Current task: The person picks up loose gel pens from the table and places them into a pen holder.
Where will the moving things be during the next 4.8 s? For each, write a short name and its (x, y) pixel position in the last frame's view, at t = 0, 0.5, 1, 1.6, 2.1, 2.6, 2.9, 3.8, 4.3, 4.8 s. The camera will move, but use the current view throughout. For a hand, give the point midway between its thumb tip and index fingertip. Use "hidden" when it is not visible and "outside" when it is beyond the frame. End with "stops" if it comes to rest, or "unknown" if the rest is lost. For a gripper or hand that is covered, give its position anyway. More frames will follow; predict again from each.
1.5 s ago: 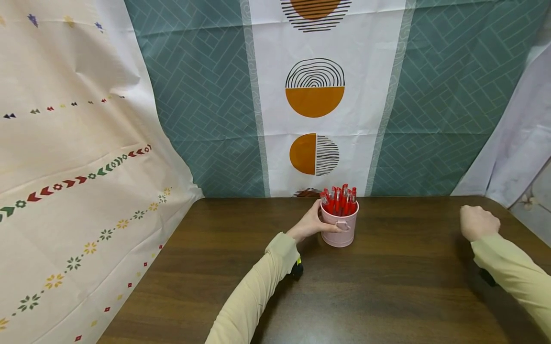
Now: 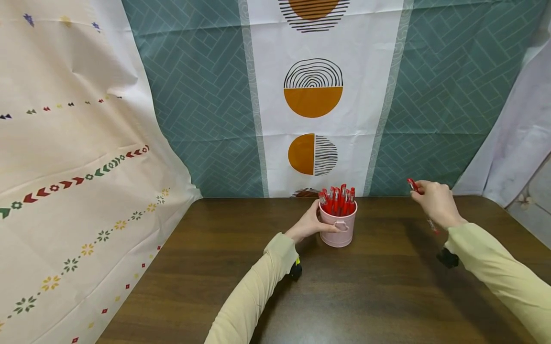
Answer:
red gel pen: (416, 187) (402, 201) (391, 194) (375, 185) (359, 178) (343, 187) (341, 191) (335, 195) (333, 200) hidden
right hand: (412, 189) (396, 183) (387, 176) (374, 167) (359, 161) (339, 168) (337, 174) (331, 190) (329, 195) unknown

